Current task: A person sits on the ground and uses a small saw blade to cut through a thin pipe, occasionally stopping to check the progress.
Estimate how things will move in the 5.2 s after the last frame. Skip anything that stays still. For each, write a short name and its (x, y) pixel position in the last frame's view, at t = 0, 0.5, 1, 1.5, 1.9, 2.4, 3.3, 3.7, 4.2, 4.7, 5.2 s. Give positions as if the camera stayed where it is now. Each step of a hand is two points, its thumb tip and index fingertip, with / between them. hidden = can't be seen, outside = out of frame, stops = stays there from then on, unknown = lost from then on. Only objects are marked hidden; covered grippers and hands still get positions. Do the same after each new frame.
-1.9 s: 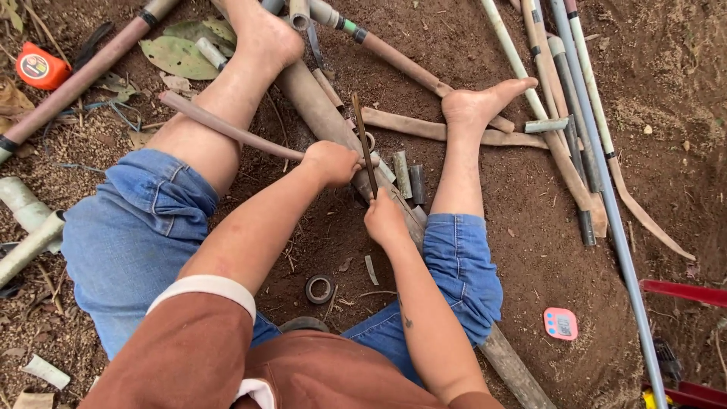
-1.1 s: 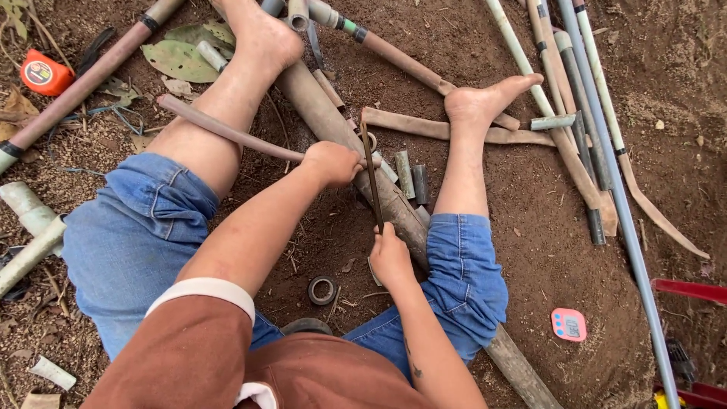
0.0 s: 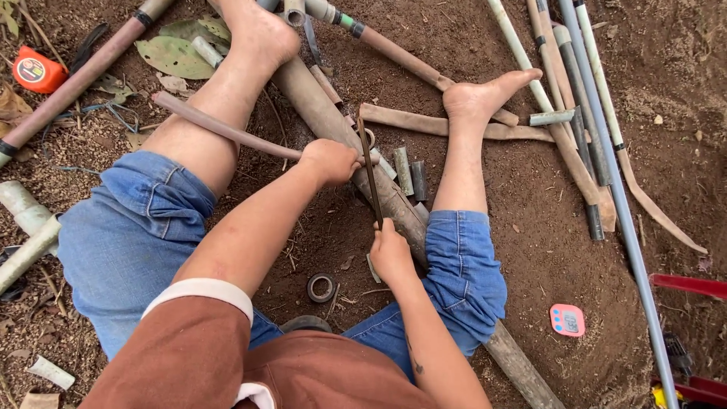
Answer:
small dark hacksaw: (370, 173) (370, 169) (370, 163) (366, 152) (365, 146) (366, 147) (371, 176) (368, 165) (366, 155) (363, 146) (364, 147)
right hand: (381, 229)/(379, 225) (380, 225)/(378, 222) (379, 219)/(376, 215) (377, 211)/(376, 208) (376, 202)/(377, 199) (379, 204)/(377, 202) (383, 236)/(380, 231) (378, 225)/(377, 220) (376, 213)/(375, 211) (375, 205)/(376, 200) (379, 205)/(378, 202)

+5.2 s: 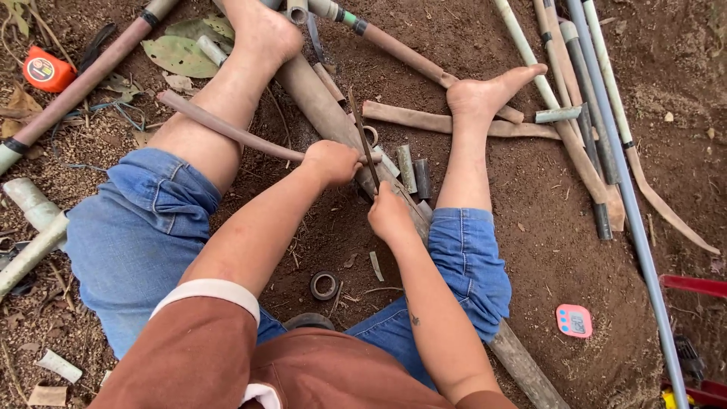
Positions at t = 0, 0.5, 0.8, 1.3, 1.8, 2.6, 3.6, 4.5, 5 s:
thin curved pinkish-brown pipe: (265, 145) (263, 146) (266, 149) (270, 150) (269, 142) (281, 159) (280, 162) (273, 161) (278, 166)
small dark hacksaw: (365, 142) (366, 152) (371, 172) (371, 171) (404, 176) (380, 169) (378, 181) (374, 155) (375, 150)
left hand: (357, 166)/(343, 166) (356, 169)/(341, 166) (358, 171)/(345, 167) (355, 176)/(343, 167) (340, 156)/(330, 150) (341, 155)/(339, 151) (362, 157)/(345, 158) (363, 162)/(347, 161) (363, 164)/(348, 165)
right hand: (380, 200)/(380, 196) (381, 210)/(382, 204) (381, 232)/(380, 227) (379, 228)/(379, 220) (396, 237)/(391, 228) (392, 238)/(397, 207) (391, 239)/(374, 253) (385, 206)/(371, 223) (385, 202)/(370, 219)

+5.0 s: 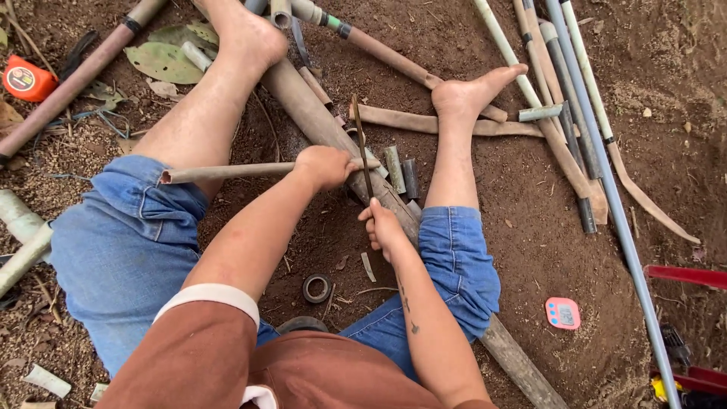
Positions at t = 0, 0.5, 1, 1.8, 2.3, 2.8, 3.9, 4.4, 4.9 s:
thin curved pinkish-brown pipe: (267, 169) (271, 170) (273, 171) (286, 161) (266, 174) stops
small dark hacksaw: (363, 150) (364, 148) (363, 150) (373, 169) (366, 178) (362, 167) (363, 165) (360, 155) (360, 152)
right hand: (376, 201)/(362, 219) (378, 198)/(364, 216) (382, 202)/(367, 220) (388, 226)/(372, 246) (379, 234)/(363, 252) (375, 220)/(360, 239) (377, 219)/(361, 239) (377, 211)/(362, 230) (376, 206)/(361, 226)

